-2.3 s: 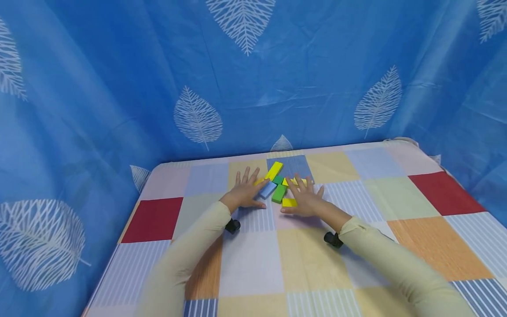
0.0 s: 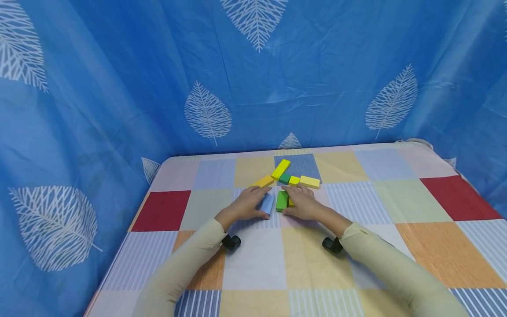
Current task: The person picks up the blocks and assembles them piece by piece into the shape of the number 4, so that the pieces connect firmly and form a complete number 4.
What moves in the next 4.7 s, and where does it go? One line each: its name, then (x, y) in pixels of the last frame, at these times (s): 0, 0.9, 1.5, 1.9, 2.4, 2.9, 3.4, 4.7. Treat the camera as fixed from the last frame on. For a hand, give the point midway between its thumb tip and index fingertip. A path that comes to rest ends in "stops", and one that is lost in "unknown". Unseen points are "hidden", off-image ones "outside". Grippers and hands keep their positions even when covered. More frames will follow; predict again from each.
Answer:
light blue rectangular block: (268, 204) (275, 247) (278, 251) (280, 252) (287, 252) (287, 252) (287, 252) (289, 262)
green rectangular block: (282, 201) (287, 225) (288, 228) (288, 227) (286, 226) (285, 227) (285, 227) (285, 235)
left hand: (273, 203) (281, 244) (281, 251) (280, 251) (287, 250) (288, 249) (288, 250) (291, 266)
right hand: (284, 200) (290, 225) (290, 228) (292, 227) (290, 226) (288, 224) (287, 225) (288, 235)

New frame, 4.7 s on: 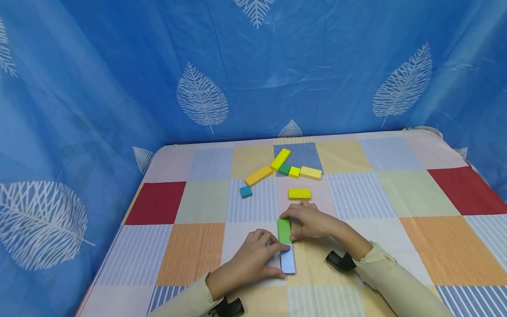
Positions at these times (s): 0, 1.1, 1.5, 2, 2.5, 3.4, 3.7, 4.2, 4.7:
right hand: (287, 231) (287, 230) (286, 229) (286, 227) (286, 224) (289, 211) (290, 196) (290, 170) (293, 167)

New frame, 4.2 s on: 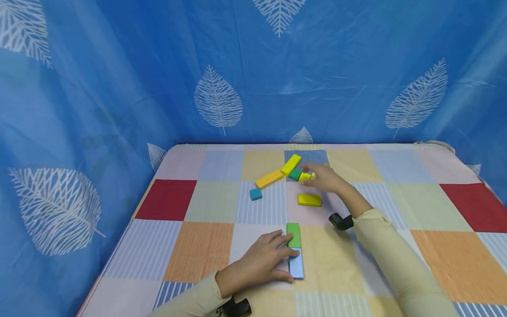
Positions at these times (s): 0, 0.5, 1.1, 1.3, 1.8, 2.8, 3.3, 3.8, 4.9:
small yellow square block: (305, 178) (304, 177) (304, 179) (304, 179) (304, 179) (295, 195) (293, 215) (293, 218) (294, 220)
right hand: (302, 175) (304, 172) (306, 177) (306, 177) (306, 177) (294, 197) (294, 216) (294, 221) (297, 218)

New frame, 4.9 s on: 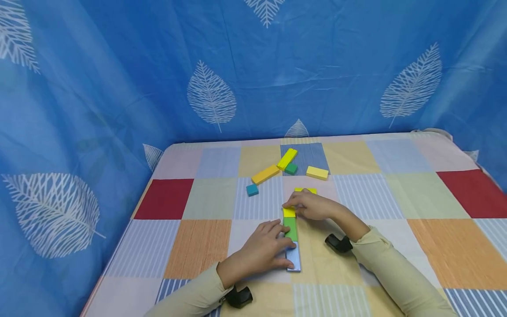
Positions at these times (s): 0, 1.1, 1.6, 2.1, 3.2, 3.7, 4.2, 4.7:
yellow rectangular block: (306, 191) (306, 191) (306, 191) (306, 191) (305, 192) (307, 199) (308, 206) (306, 209)
left hand: (296, 259) (294, 244) stops
right hand: (292, 210) (293, 212) (292, 212) (291, 210) (307, 191) (311, 199) (313, 206) (310, 212)

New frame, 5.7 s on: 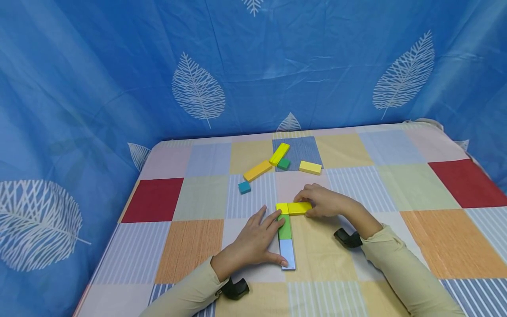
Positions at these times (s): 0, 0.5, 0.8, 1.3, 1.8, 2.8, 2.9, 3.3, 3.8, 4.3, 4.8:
right hand: (304, 212) (302, 212) (302, 211) (302, 211) (301, 212) (290, 169) (286, 159) (281, 151) (282, 156) (282, 157) (282, 153)

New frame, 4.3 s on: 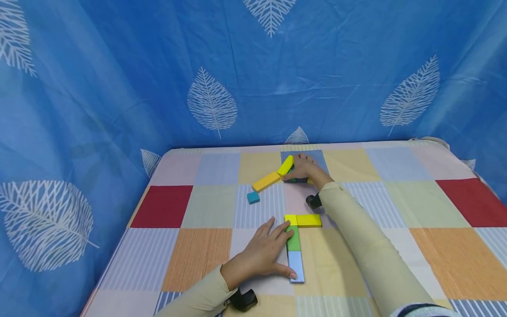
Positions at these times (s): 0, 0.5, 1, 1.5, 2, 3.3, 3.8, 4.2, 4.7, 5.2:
long yellow block: (286, 166) (287, 163) (283, 167) (288, 178) (289, 194) (289, 199) stops
right hand: (291, 168) (291, 164) (286, 167) (290, 179) (291, 196) stops

